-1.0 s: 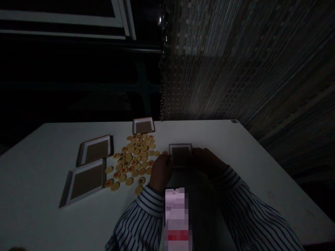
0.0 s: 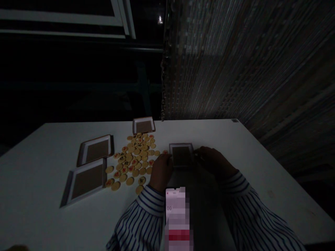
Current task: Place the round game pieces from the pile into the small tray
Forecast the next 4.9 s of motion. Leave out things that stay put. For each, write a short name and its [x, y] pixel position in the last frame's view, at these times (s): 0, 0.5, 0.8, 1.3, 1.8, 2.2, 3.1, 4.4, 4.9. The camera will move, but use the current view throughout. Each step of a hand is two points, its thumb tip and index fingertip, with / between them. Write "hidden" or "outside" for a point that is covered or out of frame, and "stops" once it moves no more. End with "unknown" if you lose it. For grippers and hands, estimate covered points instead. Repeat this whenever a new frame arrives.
left hand: [169, 159]/[173, 156] [170, 160]/[173, 155] [169, 160]/[172, 156] [170, 159]/[173, 156] [173, 160]/[176, 156] [162, 166]/[164, 163] [144, 182]/[138, 176] [144, 182]/[139, 177] [143, 182]/[140, 173]
right hand: [196, 157]/[193, 155] [196, 160]/[190, 153] [196, 159]/[190, 155] [197, 158]/[195, 151] [201, 155]/[197, 151] [199, 155]/[194, 153] [169, 167]/[168, 166] [158, 180]/[155, 179] [158, 178]/[156, 179]

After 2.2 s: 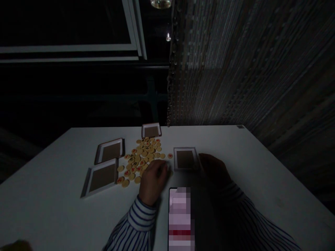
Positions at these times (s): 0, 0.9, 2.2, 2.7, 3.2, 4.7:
round wooden piece with black character: [148, 180] [148, 180] [149, 181] [147, 178] [146, 176] [167, 156]
left hand: [166, 167]/[168, 164] [150, 182]/[145, 175] [150, 182]/[146, 177] [149, 181]/[146, 172] [149, 179]/[146, 172] [169, 158]/[167, 155]
right hand: [202, 158]/[197, 156] [172, 168]/[172, 167] [163, 180]/[160, 179] [163, 178]/[161, 179] [165, 177]/[164, 178] [178, 170]/[175, 169]

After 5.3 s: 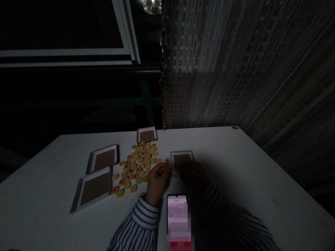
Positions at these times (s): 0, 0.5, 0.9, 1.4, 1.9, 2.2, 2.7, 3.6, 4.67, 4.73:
left hand: [171, 166]/[170, 164] [174, 166]/[175, 165] [175, 167]/[178, 165] [172, 169]/[175, 166] [175, 176]/[177, 171] stops
right hand: [181, 170]/[180, 172] [177, 173]/[175, 167] [178, 172]/[176, 167] [187, 166]/[184, 165] [193, 167]/[190, 164] [191, 167]/[190, 167] [185, 169]/[184, 164] [183, 169]/[183, 162] stops

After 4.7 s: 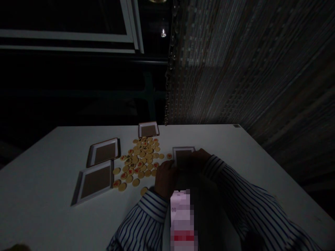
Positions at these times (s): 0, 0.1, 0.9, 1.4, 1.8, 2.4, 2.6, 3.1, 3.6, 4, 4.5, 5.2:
round wooden piece with red character: hidden hidden hidden [170, 174] [170, 174] [168, 172] [166, 170] [163, 167] [163, 164] [163, 165] [164, 168] [163, 169]
left hand: [177, 172]/[179, 169] [177, 172]/[179, 169] [176, 172]/[178, 166] [166, 167]/[166, 164] [169, 179]/[169, 170] [168, 175]/[168, 169] [166, 173]/[167, 166] [163, 171]/[162, 162] [163, 168]/[163, 163] [161, 166]/[163, 164] [161, 165]/[164, 169] [152, 169]/[156, 169]
right hand: [185, 167]/[184, 160] [185, 167]/[183, 159] [189, 162]/[189, 159] [191, 156]/[186, 150] [182, 163]/[180, 162] [179, 168]/[174, 165] [179, 168]/[174, 164] [179, 168]/[175, 165] [179, 169]/[174, 165] [179, 169]/[175, 166] [176, 171]/[172, 167] [163, 173]/[162, 168]

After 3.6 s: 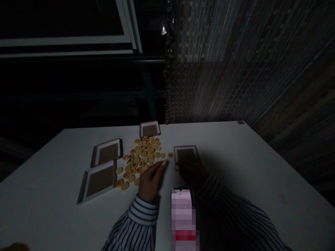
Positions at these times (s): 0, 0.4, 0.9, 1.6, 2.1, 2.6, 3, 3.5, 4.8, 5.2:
round wooden piece with red character: [146, 190] [146, 190] [146, 190] [146, 190] [146, 190] [146, 190] [146, 190] [140, 186] [144, 183] [146, 184]
left hand: [163, 167]/[163, 162] [161, 165]/[164, 164] [161, 165]/[165, 168] [153, 169]/[156, 169] [139, 185]/[139, 179] [149, 193]/[145, 184] [148, 193]/[145, 185] [143, 187]/[142, 179] [145, 188]/[146, 181] [145, 189]/[147, 182]
right hand: [180, 169]/[175, 165] [180, 168]/[176, 165] [177, 170]/[173, 167] [164, 173]/[162, 167] [161, 175]/[157, 171] [159, 180]/[157, 176] [161, 181]/[159, 176] [160, 179]/[161, 178] [157, 181]/[153, 178] [153, 184]/[148, 182]

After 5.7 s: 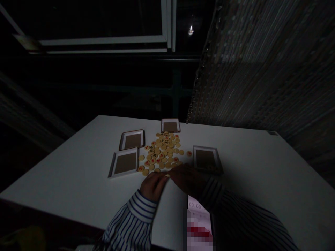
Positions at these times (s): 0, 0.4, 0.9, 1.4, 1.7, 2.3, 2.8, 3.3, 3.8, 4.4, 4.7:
left hand: [165, 178]/[167, 175] [167, 179]/[166, 172] [168, 181]/[167, 174] [165, 179]/[163, 173] [165, 178]/[162, 174] [148, 170]/[147, 166] [149, 172]/[150, 165] [135, 173]/[138, 165] [136, 173]/[140, 166] [141, 157]/[143, 151] [135, 159]/[138, 152]
right hand: [172, 178]/[168, 176] [172, 176]/[169, 175] [172, 176]/[169, 176] [177, 170]/[174, 167] [177, 170]/[174, 167] [169, 162]/[168, 159] [162, 159]/[162, 157] [153, 172]/[153, 170] [150, 178]/[152, 176] [157, 154]/[157, 151] [151, 153]/[151, 151]

